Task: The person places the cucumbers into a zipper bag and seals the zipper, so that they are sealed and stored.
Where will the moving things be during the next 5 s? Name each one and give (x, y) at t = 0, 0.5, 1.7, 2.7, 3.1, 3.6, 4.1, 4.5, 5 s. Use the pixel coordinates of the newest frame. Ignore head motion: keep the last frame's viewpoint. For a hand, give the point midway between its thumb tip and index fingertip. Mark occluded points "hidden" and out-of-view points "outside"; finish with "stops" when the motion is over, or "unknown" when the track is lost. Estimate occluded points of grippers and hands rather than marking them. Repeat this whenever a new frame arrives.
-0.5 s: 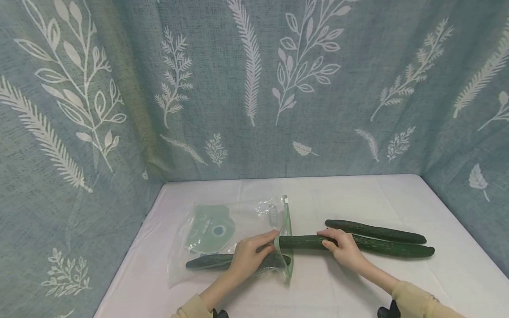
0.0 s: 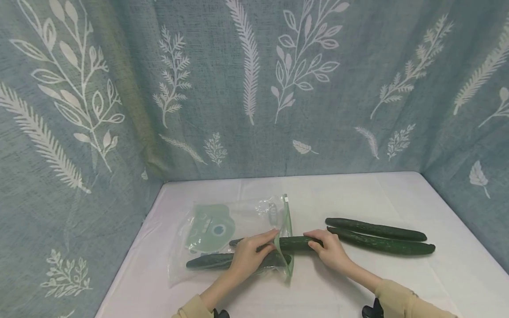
dark green cucumber: (283, 244) (267, 242) (235, 244) stops
right hand: (295, 236) (282, 236) (260, 237) (252, 236) (253, 240) (254, 241) (254, 240) (261, 239) (270, 240)

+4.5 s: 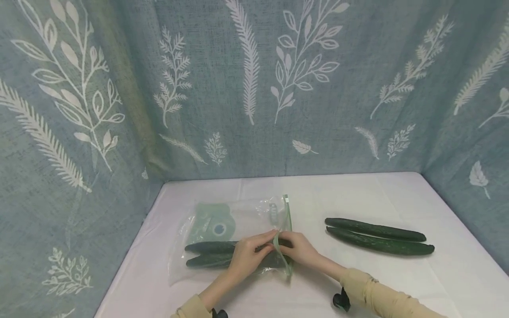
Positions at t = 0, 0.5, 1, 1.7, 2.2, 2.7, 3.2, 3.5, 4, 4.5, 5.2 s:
right hand: (261, 239) (270, 240) (271, 240) (272, 241) (271, 241) (272, 240) (280, 239) (291, 239) (303, 239) (317, 233) (346, 221)

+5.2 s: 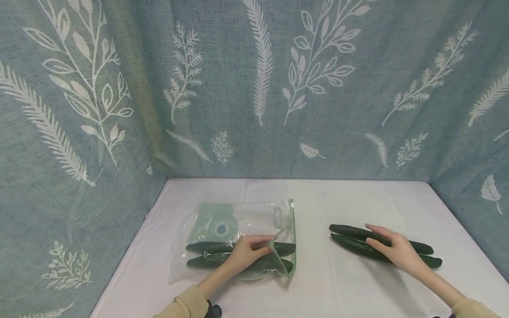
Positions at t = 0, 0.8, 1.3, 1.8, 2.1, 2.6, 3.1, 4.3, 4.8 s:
dark green cucumber: (379, 238) (379, 238) (379, 238) (380, 239) (380, 239) (379, 239) (380, 239) (377, 233) (374, 227)
right hand: (353, 229) (378, 227) (380, 234) (384, 241) (384, 241) (383, 241) (384, 241) (382, 233) (380, 228)

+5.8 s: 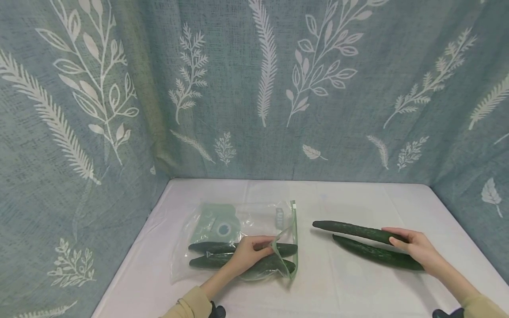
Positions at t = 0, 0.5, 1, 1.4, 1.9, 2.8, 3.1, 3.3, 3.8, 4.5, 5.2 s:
dark green cucumber: (363, 232) (360, 233) (352, 234) (346, 234) (338, 235) (317, 236) (309, 235) (303, 235) (295, 234) (281, 234) (267, 233)
right hand: (370, 229) (366, 230) (358, 229) (353, 229) (344, 231) (324, 230) (317, 230) (313, 230) (304, 229) (289, 230) (277, 230)

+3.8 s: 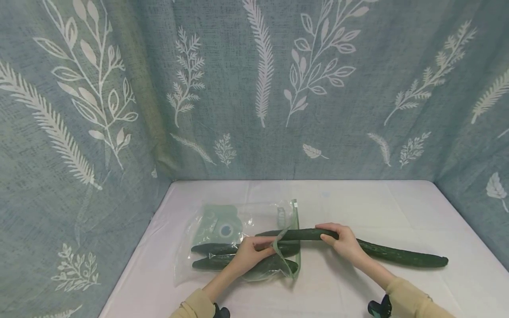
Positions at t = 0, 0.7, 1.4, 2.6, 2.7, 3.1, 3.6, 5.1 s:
dark green cucumber: (297, 234) (282, 234) (269, 233) (255, 233) (254, 233) (250, 236) stops
right hand: (305, 229) (291, 230) (278, 230) (261, 227) (259, 227) (256, 227) (257, 231) (269, 236)

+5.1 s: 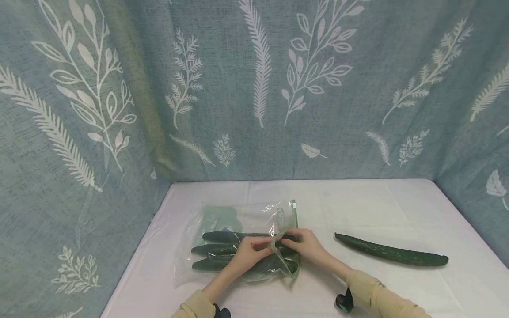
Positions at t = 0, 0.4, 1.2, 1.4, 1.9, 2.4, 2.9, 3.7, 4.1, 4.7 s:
right hand: (269, 235) (274, 235) (294, 240) (298, 241) (313, 235) (330, 232) (348, 229) (380, 239) (390, 246) (394, 255)

